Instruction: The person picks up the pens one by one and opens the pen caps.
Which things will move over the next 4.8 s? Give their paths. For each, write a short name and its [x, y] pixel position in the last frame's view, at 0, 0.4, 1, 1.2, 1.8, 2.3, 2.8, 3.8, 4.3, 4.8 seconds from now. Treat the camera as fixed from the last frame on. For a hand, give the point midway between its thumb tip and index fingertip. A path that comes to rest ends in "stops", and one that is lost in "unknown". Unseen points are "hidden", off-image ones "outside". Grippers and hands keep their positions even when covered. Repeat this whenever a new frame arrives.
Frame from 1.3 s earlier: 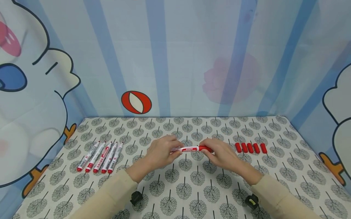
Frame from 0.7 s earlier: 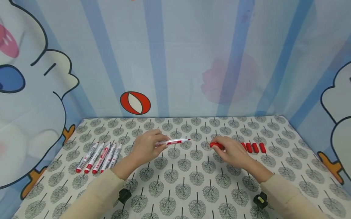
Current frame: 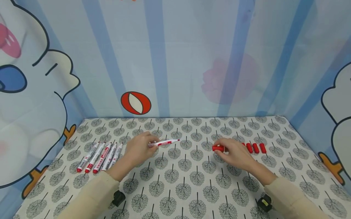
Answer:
white marker pen with red label: [162, 143] [156, 144] [144, 141] [141, 141] [135, 143] [130, 147] [127, 151] [125, 156] stops
left hand: [160, 142] [154, 142] [144, 140] [141, 141] [135, 143] [131, 147] [130, 151] [128, 155] stops

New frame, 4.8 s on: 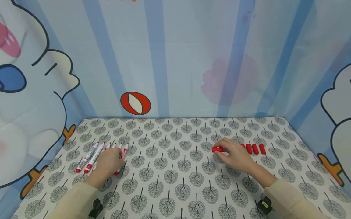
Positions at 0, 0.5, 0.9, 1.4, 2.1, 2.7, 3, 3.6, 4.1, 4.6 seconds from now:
white marker pen with red label: [123, 158] [123, 158] [119, 166] [119, 166] [119, 166] [119, 166] hidden hidden hidden hidden
red pen cap: [218, 149] [219, 150] [219, 149] [224, 147] [237, 142] [256, 138] [263, 138] [271, 145] [269, 147] [269, 147]
left hand: [126, 158] [126, 155] [128, 150] [132, 145] [139, 143] [146, 146] [147, 147] stops
right hand: [210, 148] [211, 148] [213, 147] [218, 145] [228, 140] [247, 136] [254, 136] [263, 145] [263, 147] [264, 148]

